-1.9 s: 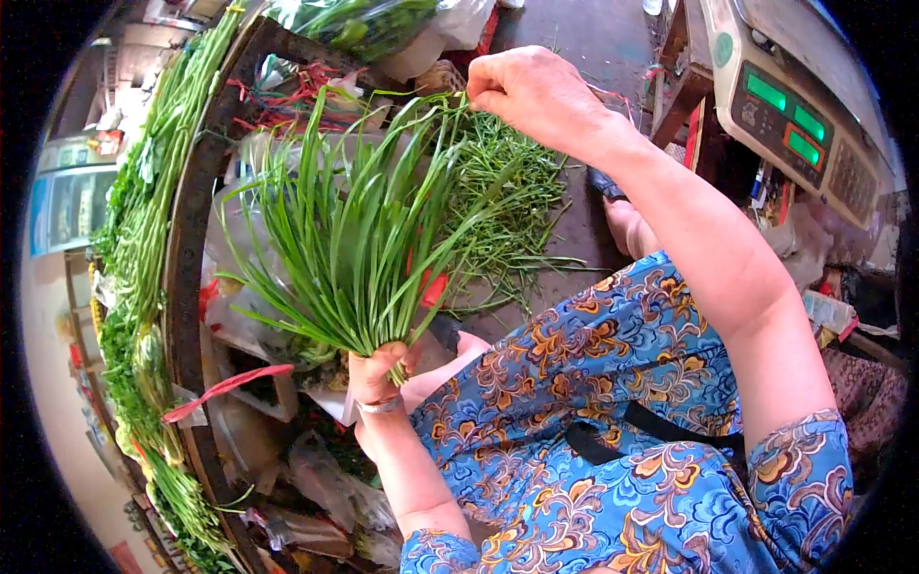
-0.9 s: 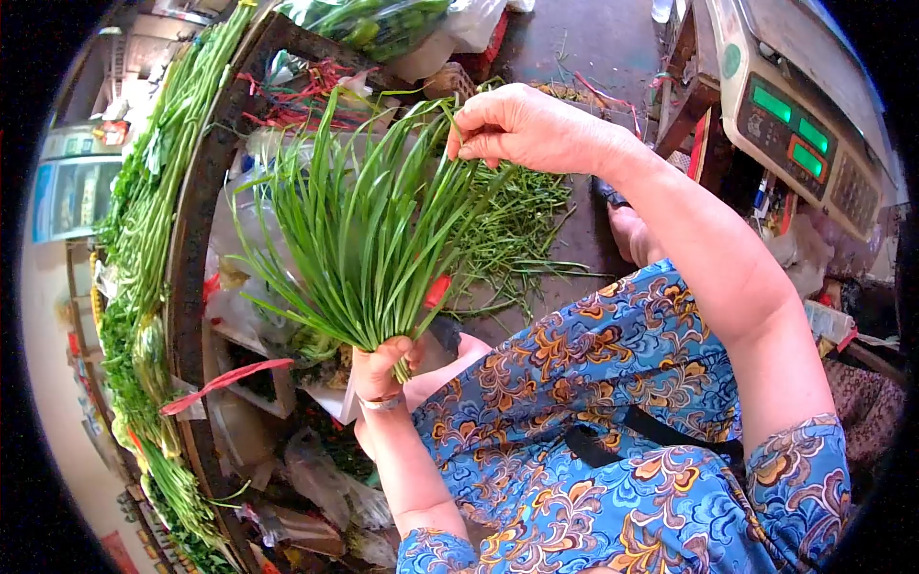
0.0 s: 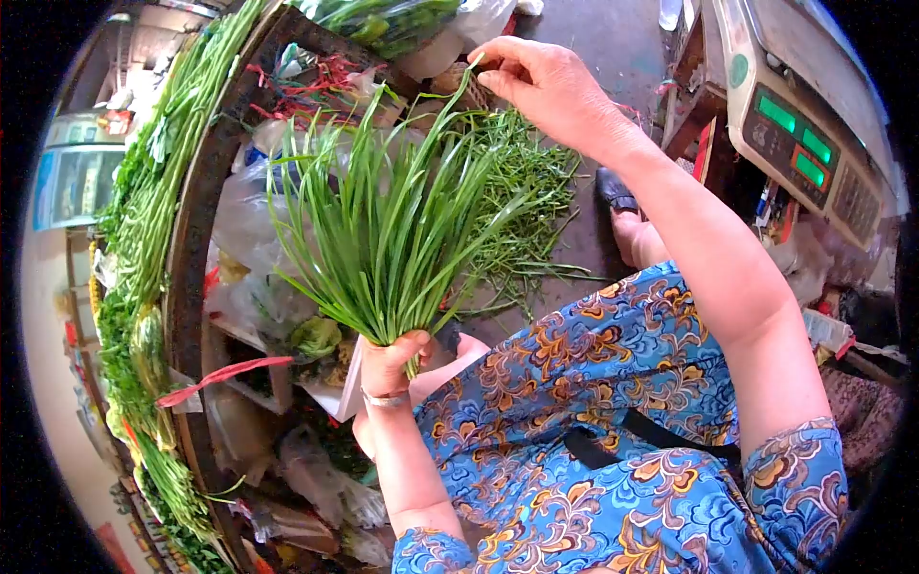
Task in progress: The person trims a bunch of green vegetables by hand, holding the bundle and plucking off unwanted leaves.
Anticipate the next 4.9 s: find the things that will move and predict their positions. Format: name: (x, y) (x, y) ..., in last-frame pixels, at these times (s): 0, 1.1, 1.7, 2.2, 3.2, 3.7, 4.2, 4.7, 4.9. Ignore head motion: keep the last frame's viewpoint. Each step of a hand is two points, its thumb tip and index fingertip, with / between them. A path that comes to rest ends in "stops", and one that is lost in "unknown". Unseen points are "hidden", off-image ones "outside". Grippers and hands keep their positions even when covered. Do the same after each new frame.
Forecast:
bunch of green garlic chives: (385, 238) (384, 231) (415, 216) (389, 206) (419, 206) (424, 210) stops
left hand: (422, 333)/(416, 307) (428, 330)/(418, 310) (443, 326)/(432, 303) (426, 310)/(412, 289) (429, 317)/(417, 297) (423, 310)/(417, 297) (433, 312)/(421, 290) stops
right hand: (488, 75)/(476, 59) (489, 118)/(487, 116) (461, 131)/(440, 110) (467, 108)/(461, 107) (505, 62)/(509, 58) (476, 118)/(471, 105) (448, 134)/(455, 118) (440, 182)/(440, 174) (448, 153)/(454, 153)

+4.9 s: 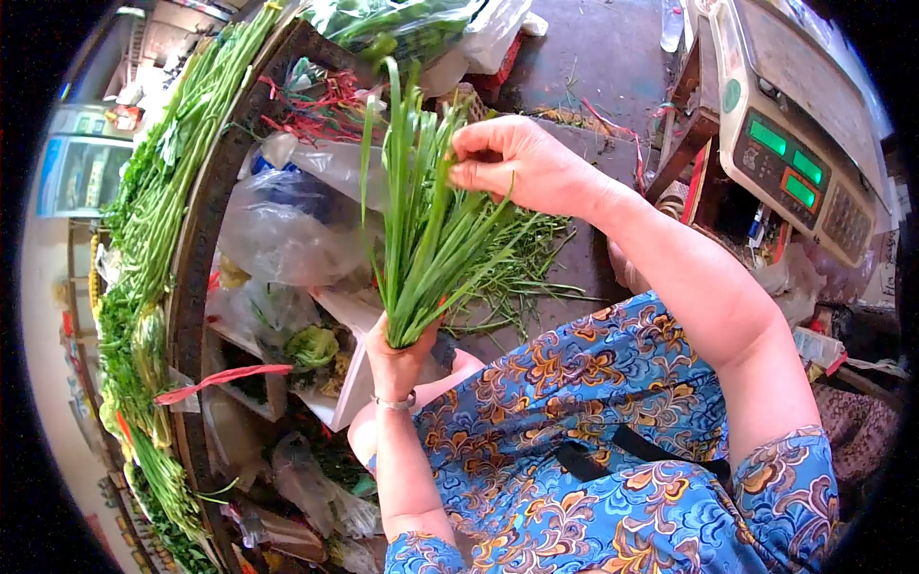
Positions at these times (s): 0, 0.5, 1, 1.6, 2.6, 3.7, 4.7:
bunch of green garlic chives: (428, 231) (423, 231) (467, 240) (481, 245) (476, 236) (479, 247) (470, 248)
left hand: (434, 323)/(424, 304) (433, 323)/(423, 305) (443, 338)/(431, 310) (452, 344)/(443, 312) (432, 328)/(420, 305) (428, 333)/(415, 299) (416, 330)/(406, 295)
right hand: (452, 177)/(457, 177) (439, 194)/(468, 206) (489, 66)/(464, 99) (490, 103)/(505, 102) (502, 100)/(501, 103) (485, 196)/(492, 177) (506, 193)/(514, 160)

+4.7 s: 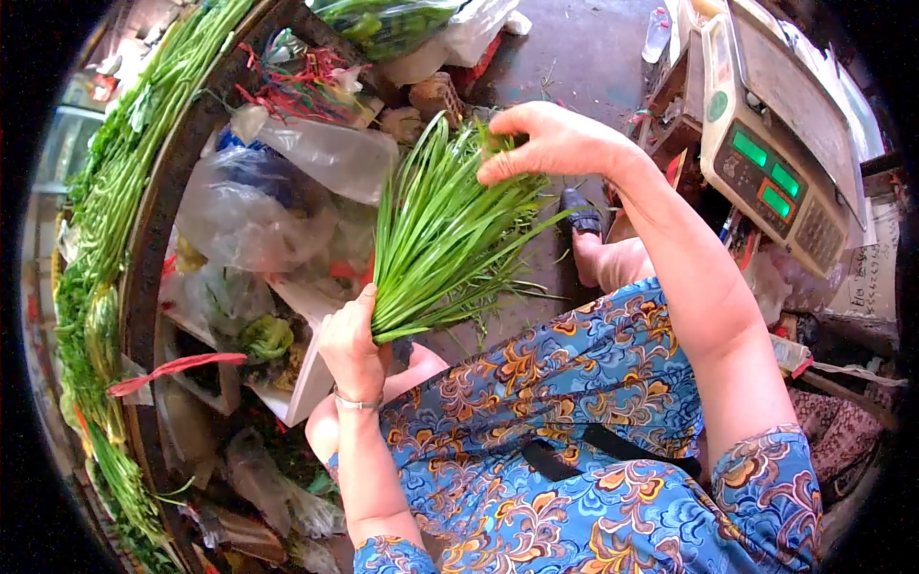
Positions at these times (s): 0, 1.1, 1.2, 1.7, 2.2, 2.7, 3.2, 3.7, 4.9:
bunch of green garlic chives: (441, 235) (430, 244) (427, 244) (427, 240) (417, 234) (405, 235) (405, 235) (407, 234) (389, 226)
left hand: (380, 320)/(371, 281) (378, 329)/(372, 290) (378, 328)/(373, 288) (378, 322)/(376, 289) (380, 319)/(365, 293) (372, 320)/(360, 295) (374, 321)/(360, 295) (379, 319)/(365, 294) (396, 322)/(389, 312)
right hand: (487, 178)/(496, 147) (460, 230)/(446, 191) (465, 227)/(454, 201) (440, 160)/(444, 134) (494, 118)/(503, 100) (500, 147)/(503, 137) (465, 185)/(460, 159) (460, 170)/(458, 158) (475, 109)/(465, 99)

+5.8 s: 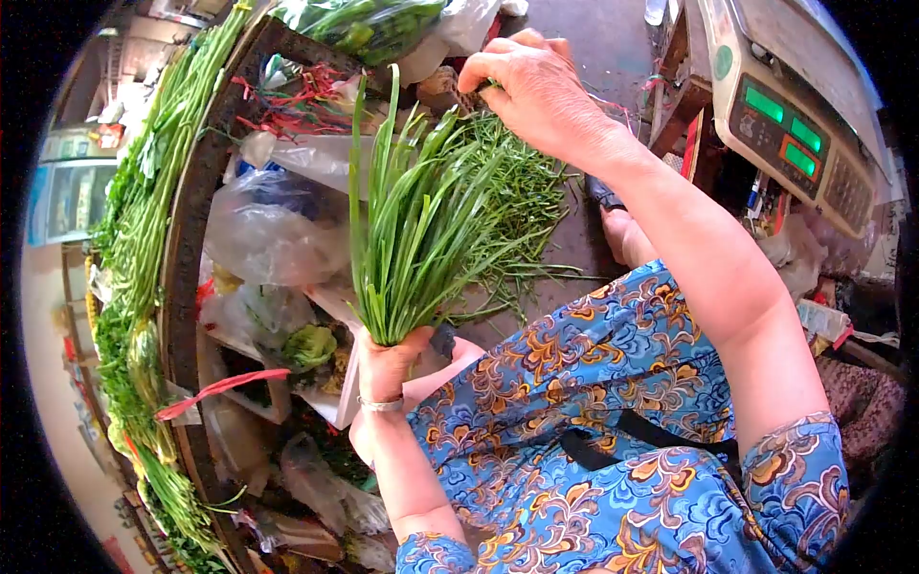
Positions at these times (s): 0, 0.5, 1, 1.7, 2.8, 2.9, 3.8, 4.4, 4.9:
bunch of green garlic chives: (412, 232) (407, 232) (400, 232) (408, 236) (439, 242) (438, 243) (420, 243) (428, 245) (387, 239)
left hand: (426, 333)/(419, 316) (425, 334)/(416, 318) (418, 351)/(408, 324) (428, 348)/(416, 319) (449, 352)/(438, 317) (451, 352)/(439, 317) (440, 343)/(433, 318) (440, 343)/(436, 320) (404, 345)/(398, 319)
right hand: (484, 85)/(475, 78) (512, 101)/(491, 90) (483, 105)/(472, 99) (442, 112)/(436, 94) (438, 150)/(443, 133) (440, 160)/(441, 144) (438, 181)/(429, 185) (438, 171)/(437, 160) (508, 70)/(486, 67)

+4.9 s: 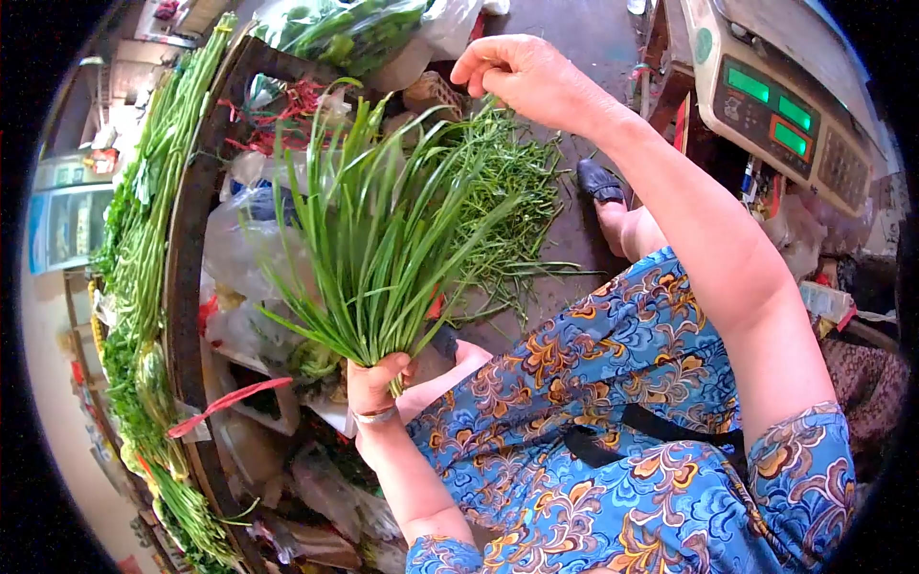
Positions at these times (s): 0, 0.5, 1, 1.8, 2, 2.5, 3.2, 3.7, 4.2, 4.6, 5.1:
bunch of green garlic chives: (378, 250) (363, 252) (362, 253) (377, 245) (373, 252) (392, 251) (393, 248) (402, 254) (384, 248) (376, 247) (385, 242)
left hand: (401, 353)/(395, 328) (393, 357)/(391, 336) (393, 374)/(392, 340) (401, 362)/(400, 329) (408, 366)/(406, 334) (421, 364)/(412, 328) (422, 355)/(412, 330) (430, 360)/(421, 329) (427, 343)/(413, 320) stops
right hand: (482, 73)/(461, 72) (495, 123)/(472, 114) (450, 130)/(438, 121) (450, 137)/(454, 133) (454, 93)/(464, 89) (422, 134)/(423, 118) (411, 136)/(414, 134) (395, 120)/(399, 146) (385, 155)/(390, 176) (412, 240)/(420, 234) (440, 237)/(433, 233)

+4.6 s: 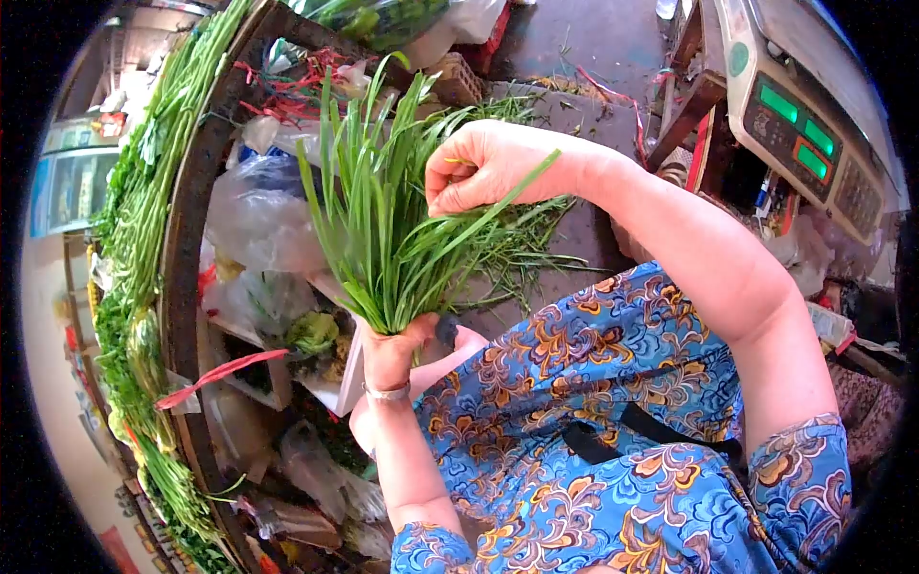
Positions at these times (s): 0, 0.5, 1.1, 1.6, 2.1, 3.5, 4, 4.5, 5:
bunch of green garlic chives: (391, 222) (400, 219) (395, 215) (373, 224) (381, 223) (370, 224) (376, 220) (384, 218) (388, 217)
left hand: (431, 321)/(416, 296) (436, 319)/(423, 298) (434, 314)/(432, 304) (415, 315)/(405, 298) (423, 320)/(412, 304) (426, 305)/(421, 293) (433, 300)/(423, 287) (433, 302)/(426, 289) (435, 307)/(430, 290)
right hand: (435, 217)/(442, 212) (463, 216)/(455, 212) (433, 192)/(439, 187) (483, 108)/(475, 98) (461, 147)/(455, 129) (406, 224)/(413, 237) (410, 249)/(421, 256) (432, 256)/(435, 252) (436, 276)/(442, 276)

